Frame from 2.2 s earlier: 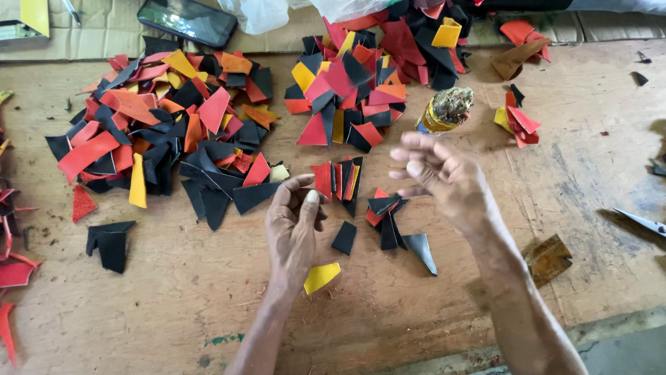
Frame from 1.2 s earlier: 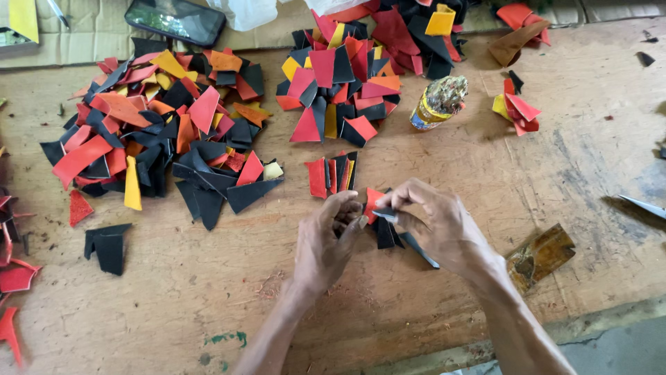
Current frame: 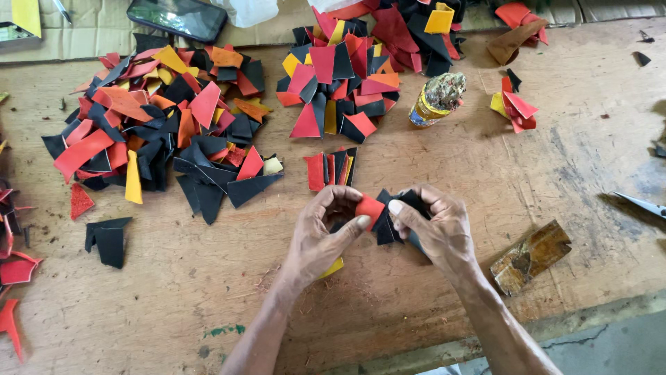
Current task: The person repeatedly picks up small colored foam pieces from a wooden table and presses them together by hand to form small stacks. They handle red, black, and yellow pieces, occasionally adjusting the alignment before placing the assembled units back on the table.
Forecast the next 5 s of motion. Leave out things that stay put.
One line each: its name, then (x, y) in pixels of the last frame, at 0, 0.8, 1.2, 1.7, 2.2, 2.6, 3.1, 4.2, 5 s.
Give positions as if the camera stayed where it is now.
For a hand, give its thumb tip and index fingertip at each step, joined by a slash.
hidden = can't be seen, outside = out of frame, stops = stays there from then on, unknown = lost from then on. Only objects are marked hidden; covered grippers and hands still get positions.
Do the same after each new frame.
red foam piece: (368, 210) (354, 199) (360, 199) (362, 204) (365, 209) (344, 212) (354, 212) (355, 201) (356, 200)
short pointed black foam piece: (410, 203) (390, 195) (411, 196) (396, 211) (389, 209) (392, 208) (391, 212) (380, 202) (379, 202)
left hand: (368, 224)/(359, 202) (351, 209)/(352, 203) (361, 221)/(362, 197) (358, 223)/(361, 197) (357, 228)/(363, 202) (355, 216)/(353, 201) (349, 208)/(352, 199) (359, 218)/(355, 189) (362, 219)/(356, 187)
right hand: (392, 205)/(395, 212) (403, 187)/(408, 209) (399, 201)/(399, 194) (406, 210)/(398, 193) (397, 207)/(393, 188) (397, 210)/(392, 188) (394, 215)/(391, 196) (386, 216)/(384, 193) (383, 216)/(381, 190)

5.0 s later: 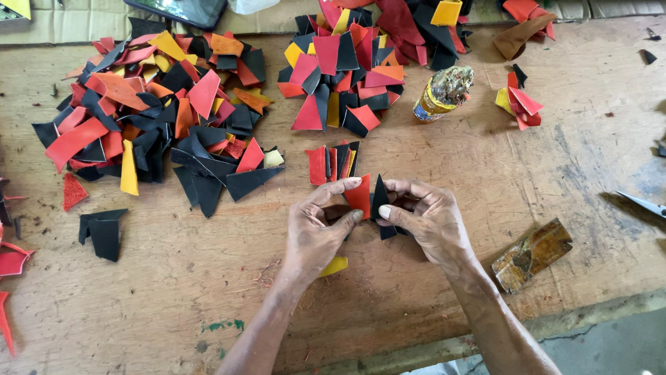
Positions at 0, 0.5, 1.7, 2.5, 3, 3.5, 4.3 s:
red foam piece: (358, 196) (358, 195) (352, 203) (355, 210) (355, 210) (360, 213) (359, 215)
short pointed black foam piece: (380, 198) (379, 197) (375, 196) (374, 201) (374, 204) (380, 211) (377, 206)
left hand: (363, 215)/(357, 182) (363, 214)/(357, 181) (361, 215)/(345, 177) (357, 209)/(345, 175) (361, 210)/(355, 182) (363, 216)/(360, 194) (360, 215)/(355, 197)
right hand: (384, 212)/(382, 186) (383, 212)/(379, 186) (377, 213)/(377, 184) (380, 212)/(376, 189) (378, 215)/(374, 198) (385, 215)/(381, 205) (383, 212)/(381, 196)

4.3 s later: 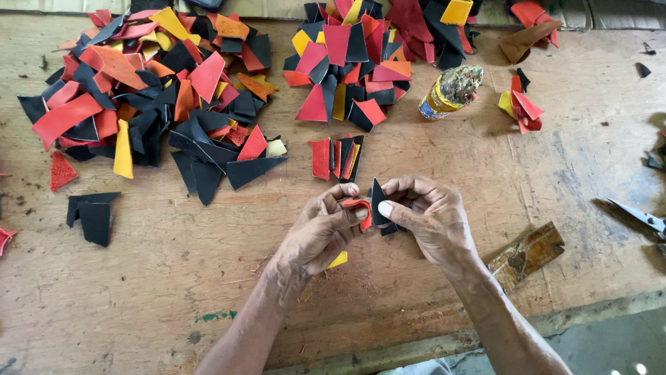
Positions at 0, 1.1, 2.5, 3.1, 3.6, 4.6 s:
left hand: (361, 210)/(356, 191) (366, 209)/(351, 188) (367, 214)/(364, 203) (363, 203)/(362, 193) stops

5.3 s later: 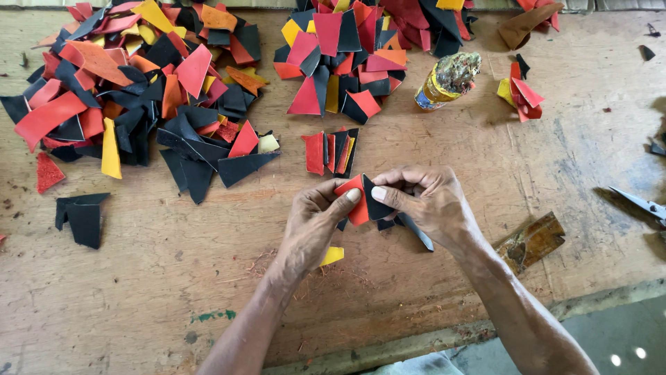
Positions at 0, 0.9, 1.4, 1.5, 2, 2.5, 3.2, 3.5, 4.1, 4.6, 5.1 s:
red foam piece: (355, 200) (353, 206) (356, 210) (356, 211) (356, 224) (345, 197) (332, 186) (345, 198) (367, 188) (335, 75) (335, 75)
short pointed black foam piece: (376, 202) (372, 208) (374, 210) (375, 211) (370, 223) (363, 196) (361, 191) (362, 188) (385, 178) (348, 86) (348, 86)
left hand: (357, 194)/(364, 189) (355, 192)/(360, 186) (354, 194)/(357, 184) (354, 195)/(358, 187) (354, 203)/(358, 193) (351, 203)/(344, 169) (347, 191)/(346, 192) (337, 184)/(342, 181) (302, 163)/(302, 156) (303, 176)/(299, 163) (327, 169)/(317, 135)
right hand: (377, 193)/(373, 185) (370, 189)/(370, 193) (369, 192)/(370, 189) (370, 189)/(368, 188) (366, 196)/(369, 191) (368, 201)/(364, 192) (350, 206)/(348, 196) (356, 203)/(351, 203) (382, 196)/(387, 200) (390, 163)/(378, 150) (384, 174)/(379, 166)

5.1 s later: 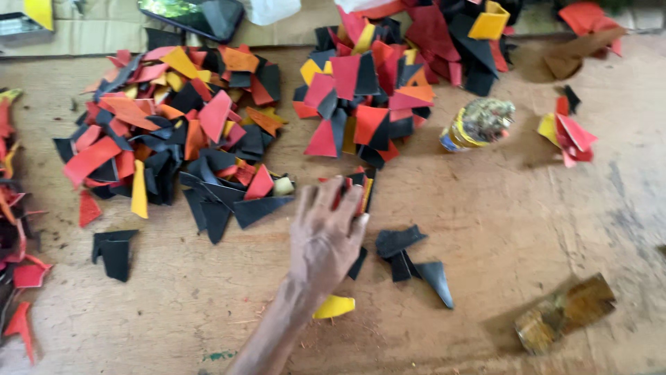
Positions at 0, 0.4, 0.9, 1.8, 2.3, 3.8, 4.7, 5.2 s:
yellow foam piece: (334, 306) (334, 306) (334, 306) (334, 306) (338, 299) (382, 282) (358, 257) (353, 269)
long black foam piece: (370, 193) (370, 193) (370, 193) (378, 228) (395, 251) (407, 250) (392, 256) (380, 260)
left hand: (362, 219)/(355, 187) (366, 210)/(366, 181) (374, 210)/(372, 182) (378, 237)/(377, 218) (336, 309)/(340, 276) (378, 314)/(386, 271) (355, 249)/(355, 230) (358, 253)/(355, 235)
right hand: (420, 231)/(415, 219) (413, 228)/(415, 221) (378, 221)/(385, 217) (406, 257)/(409, 248) (405, 269)/(396, 247) (409, 265)/(414, 256) (398, 270)/(400, 248) (384, 267)/(386, 252)

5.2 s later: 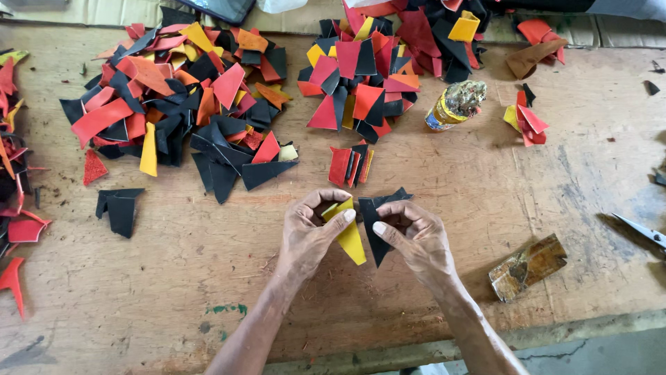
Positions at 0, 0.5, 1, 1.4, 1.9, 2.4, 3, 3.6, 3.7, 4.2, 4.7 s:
right hand: (377, 229)/(379, 217) (373, 226)/(374, 213) (372, 227)/(373, 213) (371, 228)/(371, 216) (370, 230)/(371, 216) (371, 222)/(369, 208) (368, 217)/(369, 205) (368, 217)/(366, 207) (369, 215)/(367, 208) (367, 213)/(365, 214) (371, 215)/(367, 205)

